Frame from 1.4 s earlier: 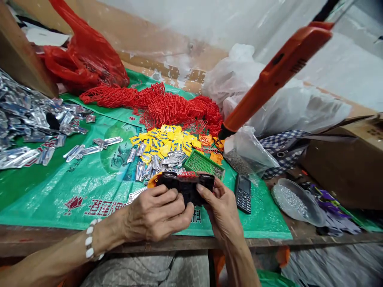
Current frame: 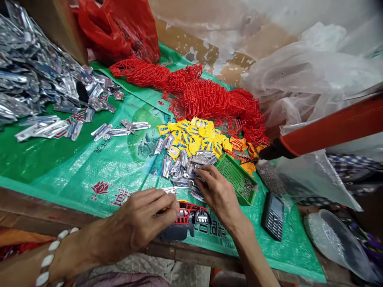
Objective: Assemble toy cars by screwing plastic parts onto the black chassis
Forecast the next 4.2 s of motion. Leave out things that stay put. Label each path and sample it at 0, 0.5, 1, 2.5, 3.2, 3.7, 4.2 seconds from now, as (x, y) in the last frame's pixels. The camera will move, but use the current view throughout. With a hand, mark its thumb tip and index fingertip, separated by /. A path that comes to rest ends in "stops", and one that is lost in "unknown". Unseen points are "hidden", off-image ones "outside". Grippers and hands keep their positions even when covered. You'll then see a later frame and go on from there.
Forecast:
small silver plastic panel: hidden (196, 177) (192, 205) (161, 144) hidden hidden hidden
left hand: (167, 211)/(182, 209) (167, 210)/(182, 209) (151, 212)/(185, 190) (171, 218)/(180, 207) (182, 220)/(184, 208) unknown
right hand: (198, 177)/(193, 172) (206, 182)/(198, 179) (207, 221)/(193, 220) (159, 147)/(156, 143) (156, 148)/(145, 146) (109, 133)/(97, 138) (108, 134)/(104, 136)

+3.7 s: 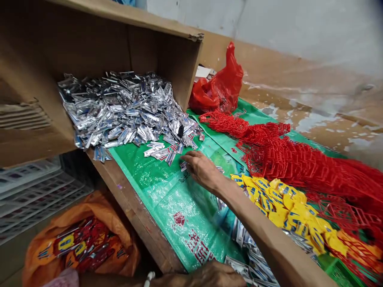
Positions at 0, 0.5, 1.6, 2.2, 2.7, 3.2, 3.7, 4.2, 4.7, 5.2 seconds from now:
long silver side panel: (184, 166) (183, 164) outside outside outside outside outside outside outside outside
right hand: (190, 166)/(180, 166) (189, 167)/(187, 168) outside outside outside outside outside outside outside outside

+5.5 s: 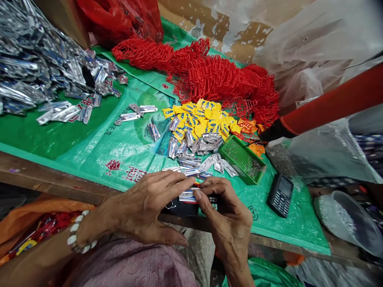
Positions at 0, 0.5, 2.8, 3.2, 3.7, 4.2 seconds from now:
orange electric screwdriver: (338, 104) (338, 104) hidden outside outside outside
black and red toy car: (187, 201) (209, 205) hidden hidden (225, 203) (224, 202)
long silver side panel: (189, 195) (214, 202) hidden hidden (228, 199) (227, 200)
left hand: (189, 230)/(195, 184) (213, 220)/(217, 193) unknown
right hand: (196, 190)/(200, 198) (223, 202)/(223, 203) unknown

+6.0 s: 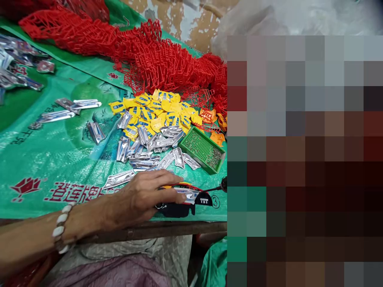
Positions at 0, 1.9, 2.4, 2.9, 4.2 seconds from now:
orange electric screwdriver: (311, 195) hidden (299, 200) hidden (333, 93)

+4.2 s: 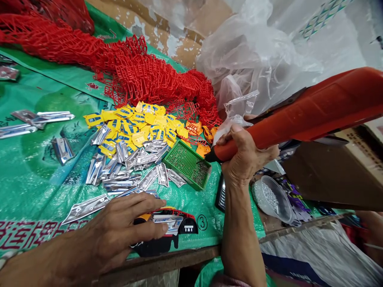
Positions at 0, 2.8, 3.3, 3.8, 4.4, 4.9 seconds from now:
orange electric screwdriver: (299, 118) hidden hidden (290, 206) hidden hidden
black and red toy car: (163, 230) (166, 226) (167, 228) (166, 226) (165, 207) (160, 221)
long silver side panel: (168, 223) (170, 219) (171, 220) (170, 218) (163, 202) (148, 231)
left hand: (140, 225)/(169, 232) (145, 214)/(163, 217) (145, 214)/(163, 219) (137, 219)/(161, 219) (135, 212)/(160, 203) (167, 279)/(178, 189)

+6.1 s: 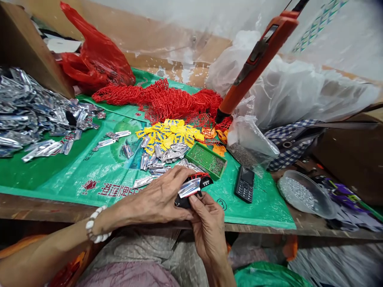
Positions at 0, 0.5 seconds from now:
left hand: (188, 210)/(200, 177) (182, 207)/(190, 184)
right hand: (189, 193)/(189, 189) (233, 157)/(245, 148)

